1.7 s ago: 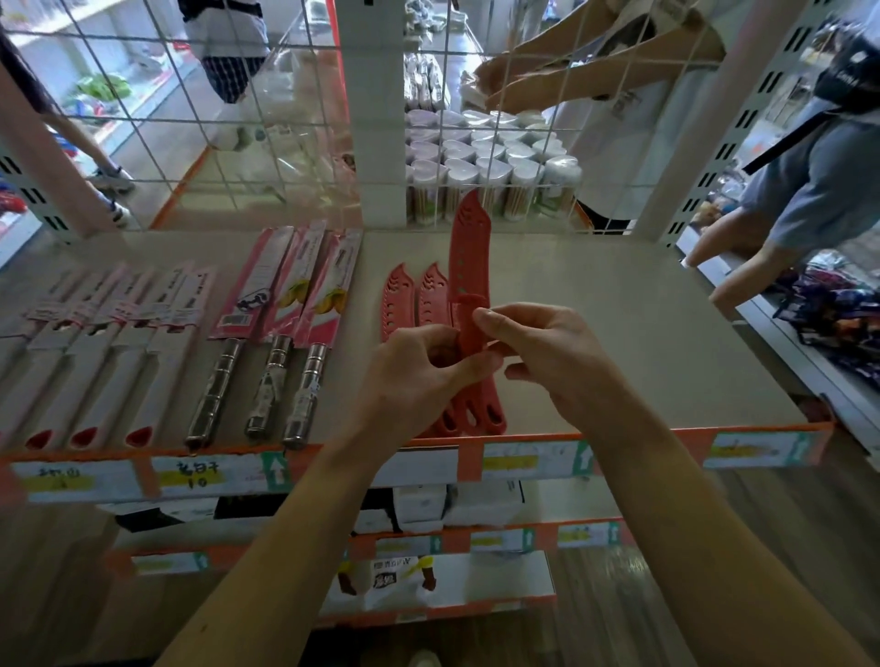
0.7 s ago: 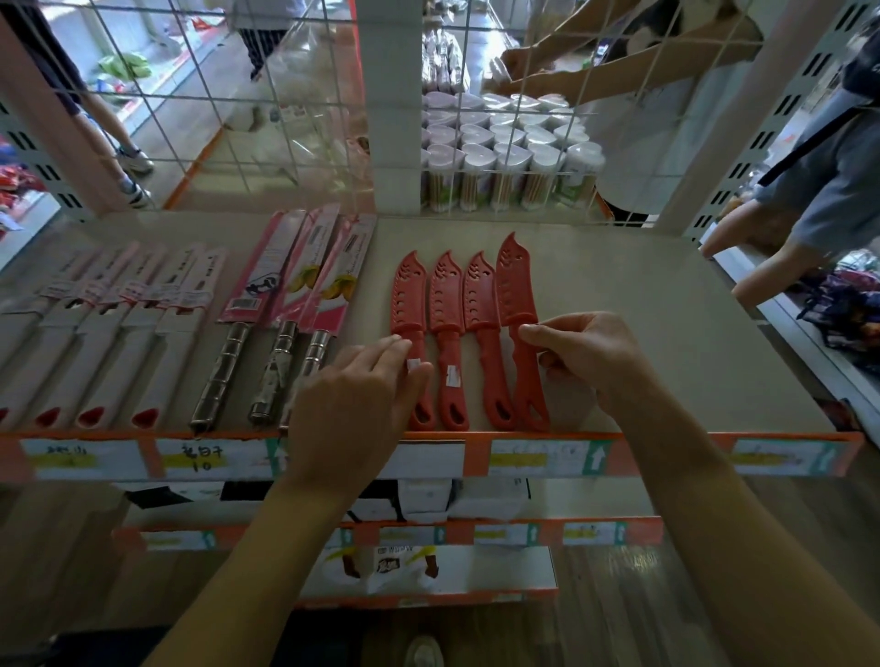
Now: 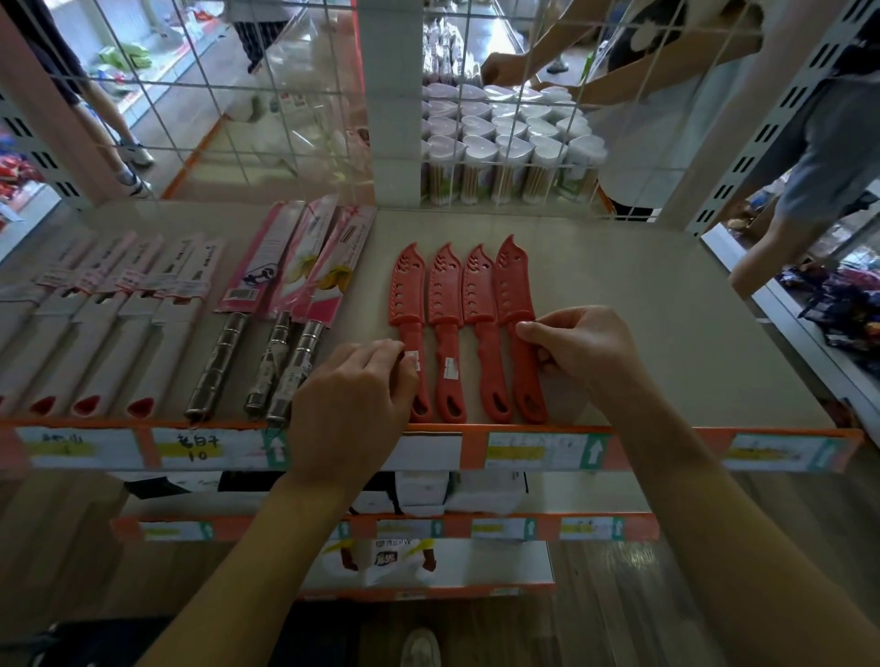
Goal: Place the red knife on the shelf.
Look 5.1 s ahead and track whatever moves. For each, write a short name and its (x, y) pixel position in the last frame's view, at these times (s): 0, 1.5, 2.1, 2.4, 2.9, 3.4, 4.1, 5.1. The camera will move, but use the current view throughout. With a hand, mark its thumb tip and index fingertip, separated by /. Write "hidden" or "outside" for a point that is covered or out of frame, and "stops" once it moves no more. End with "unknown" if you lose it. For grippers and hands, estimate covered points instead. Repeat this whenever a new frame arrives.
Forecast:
left hand: (413, 354)/(398, 355) (313, 415)/(279, 354) (332, 419)/(314, 371) (290, 404)/(274, 346) (294, 426)/(291, 369) (297, 428)/(294, 372) (273, 412)/(288, 365) outside/(83, 665)
right hand: (512, 320)/(518, 331) (339, 373)/(326, 325) (342, 368)/(303, 338) (355, 361)/(322, 320) (331, 391)/(307, 355) (279, 401)/(313, 357) (284, 392)/(315, 349) outside

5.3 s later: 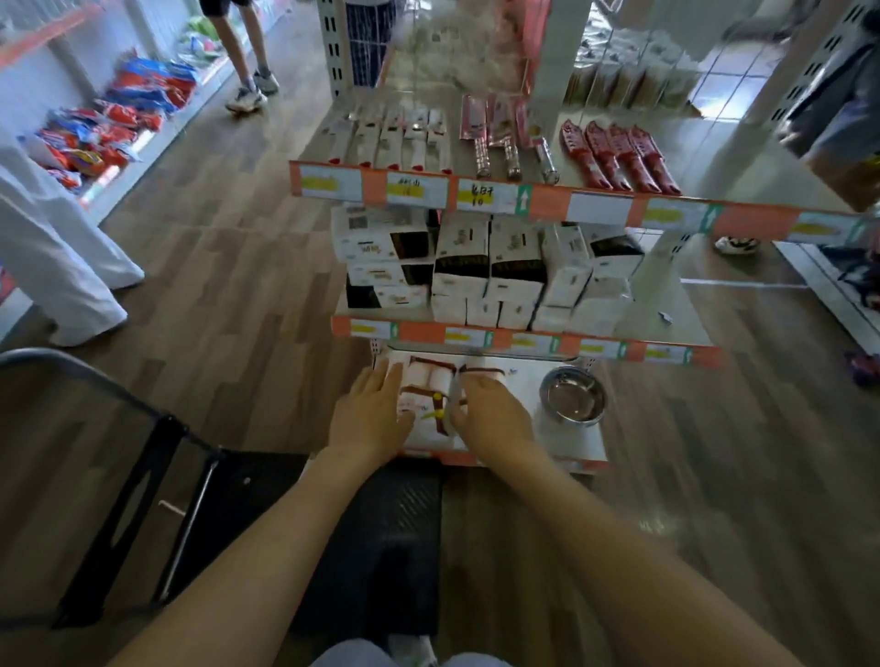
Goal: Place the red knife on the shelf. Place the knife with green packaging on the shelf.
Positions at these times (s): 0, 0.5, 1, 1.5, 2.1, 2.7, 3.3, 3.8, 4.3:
red knife with sheath: hidden hidden hidden (323, 502) (323, 502) (323, 502) (329, 512) (366, 512) (389, 476)
steel knife in green packaging: hidden (306, 514) (306, 514) (306, 514) (306, 514) (304, 519) (301, 527) (326, 515) (335, 492)
left hand: (414, 405)/(395, 352) (381, 534)/(363, 481) (329, 563)/(318, 517) (317, 583)/(310, 553) (299, 571)/(285, 555) (289, 561)/(281, 561) (294, 573)/(284, 571) (322, 558)/(318, 559) (335, 538)/(333, 545)
right hand: (452, 403)/(458, 384) (442, 529)/(448, 514) (387, 573)/(400, 552) (348, 591)/(357, 581) (316, 572)/(331, 561) (294, 560)/(321, 543) (306, 563)/(321, 553) (340, 557)/(342, 558) (359, 536)/(363, 529)

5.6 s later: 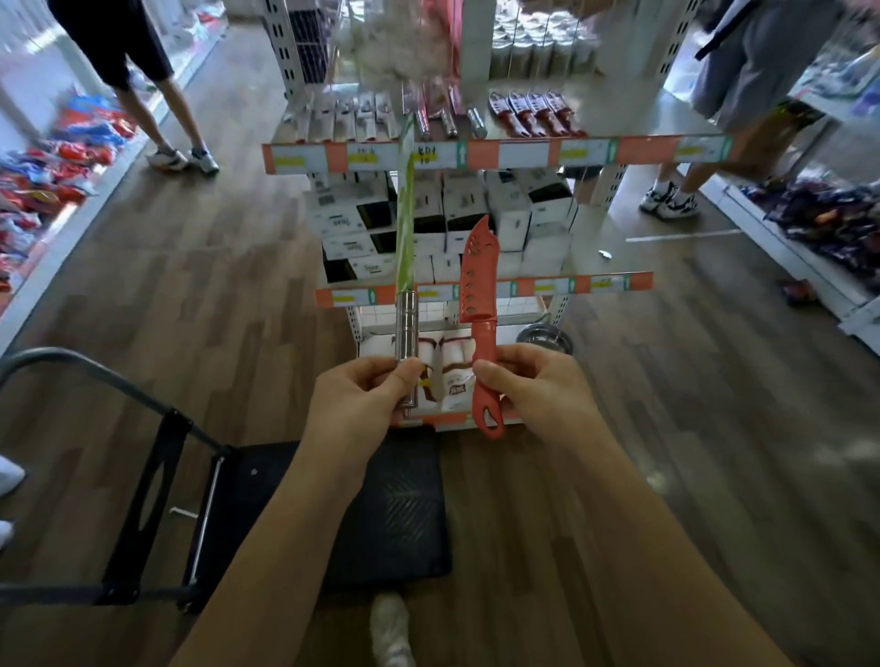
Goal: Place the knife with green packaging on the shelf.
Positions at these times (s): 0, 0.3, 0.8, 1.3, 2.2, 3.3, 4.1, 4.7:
red knife with sheath: (481, 322) (478, 251) (531, 175) (601, 118) (587, 109) stops
steel knife in green packaging: (406, 261) (404, 199) (476, 129) (559, 73) (565, 68) (605, 47) (629, 75) (620, 100)
left hand: (418, 358)/(418, 360) (414, 279)/(418, 285) (479, 195)/(479, 203) (565, 122)/(568, 130) (576, 101)/(573, 105) (606, 100)/(624, 95) (652, 102)/(628, 97) (603, 130)/(590, 122)
right hand: (472, 359)/(477, 349) (466, 278)/(467, 273) (521, 198)/(524, 193) (600, 134)/(598, 135) (586, 115)/(587, 123) (615, 76)/(607, 86) (623, 95)/(628, 105) (620, 113)/(622, 126)

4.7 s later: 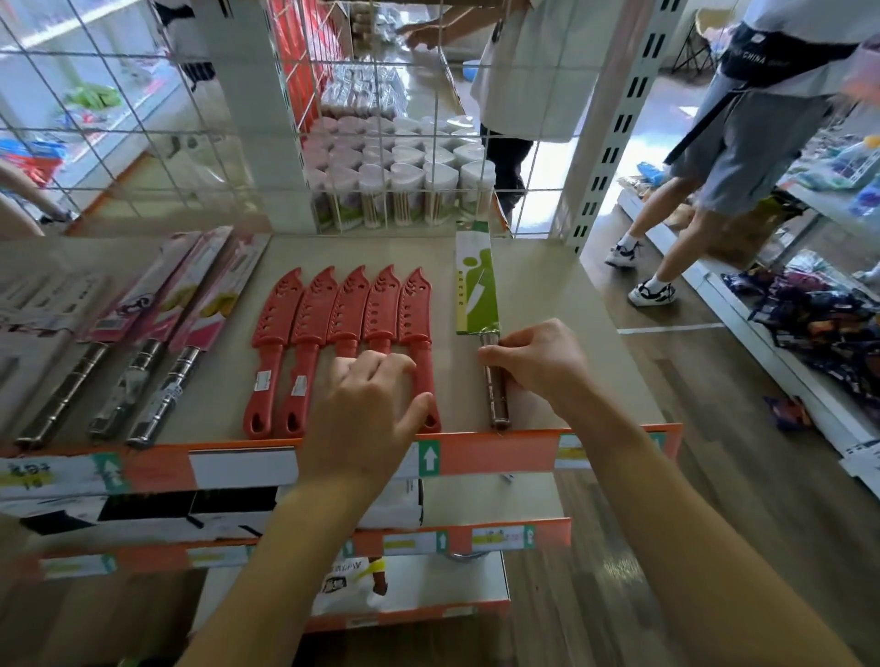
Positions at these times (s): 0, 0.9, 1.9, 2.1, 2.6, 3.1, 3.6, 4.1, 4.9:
left hand: (425, 399)/(407, 376) (417, 400)/(401, 396) (424, 405)/(404, 401) (408, 392)/(389, 366) (132, 611)/(155, 539) outside outside outside outside
right hand: (475, 346)/(484, 361) (479, 348)/(493, 367) (476, 337)/(506, 368) (472, 347)/(488, 338) (268, 532)/(303, 490) outside outside outside outside

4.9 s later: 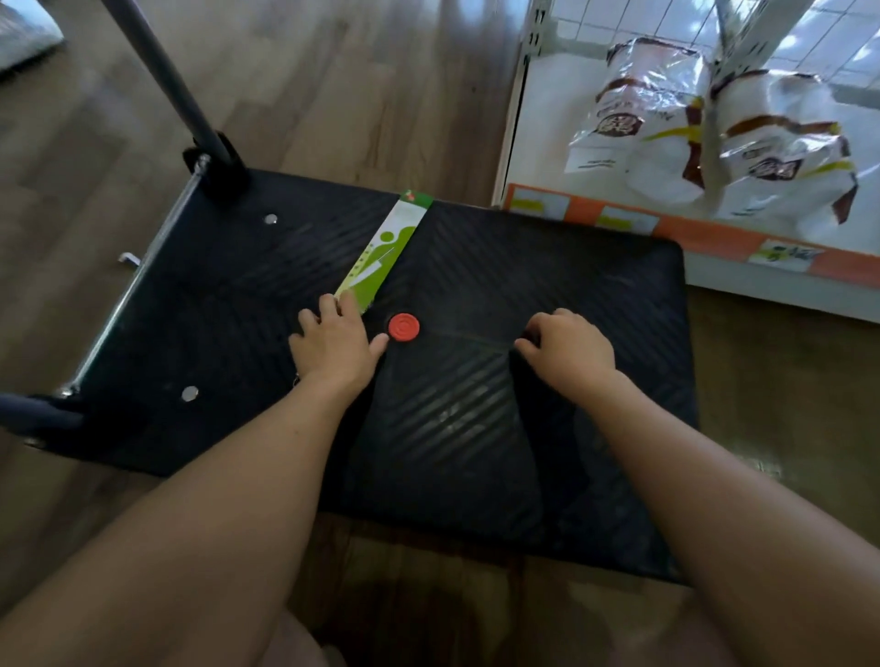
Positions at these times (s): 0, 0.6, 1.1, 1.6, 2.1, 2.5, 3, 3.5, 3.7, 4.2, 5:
steel knife in green packaging: (369, 272) (382, 270) (452, 229) outside hidden hidden hidden hidden hidden hidden hidden
left hand: (384, 328)/(342, 294) (371, 324)/(369, 306) (465, 272)/(460, 241) unknown
right hand: (514, 334)/(528, 332) (515, 346)/(526, 341) (551, 299)/(557, 290) unknown

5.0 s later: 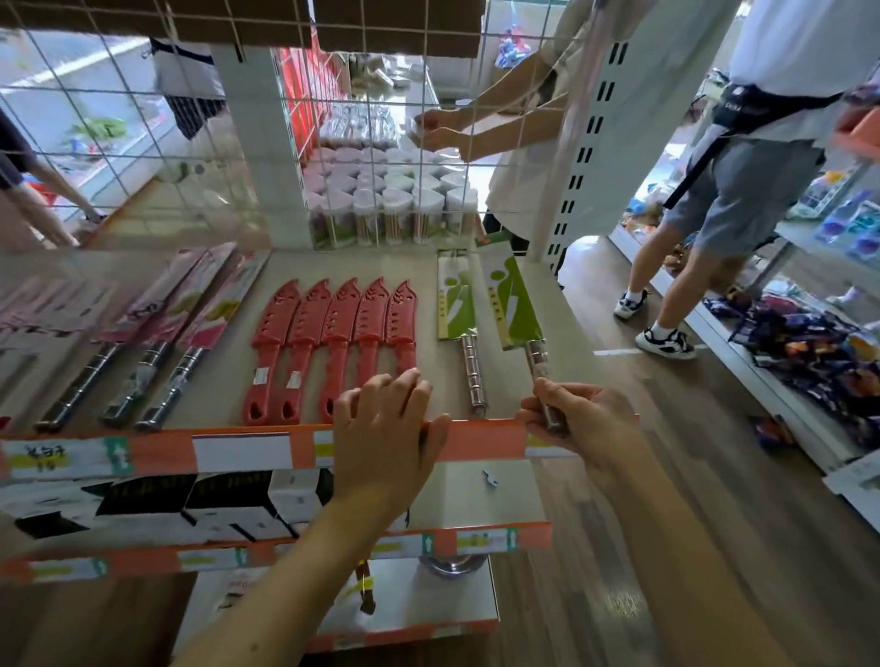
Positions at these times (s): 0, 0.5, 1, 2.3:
steel knife in green packaging: (521, 330) (504, 325) (499, 329) (493, 330)
right hand: (529, 379)/(526, 397) (513, 357)/(508, 383) (507, 362)/(509, 382) (491, 376)/(511, 361)

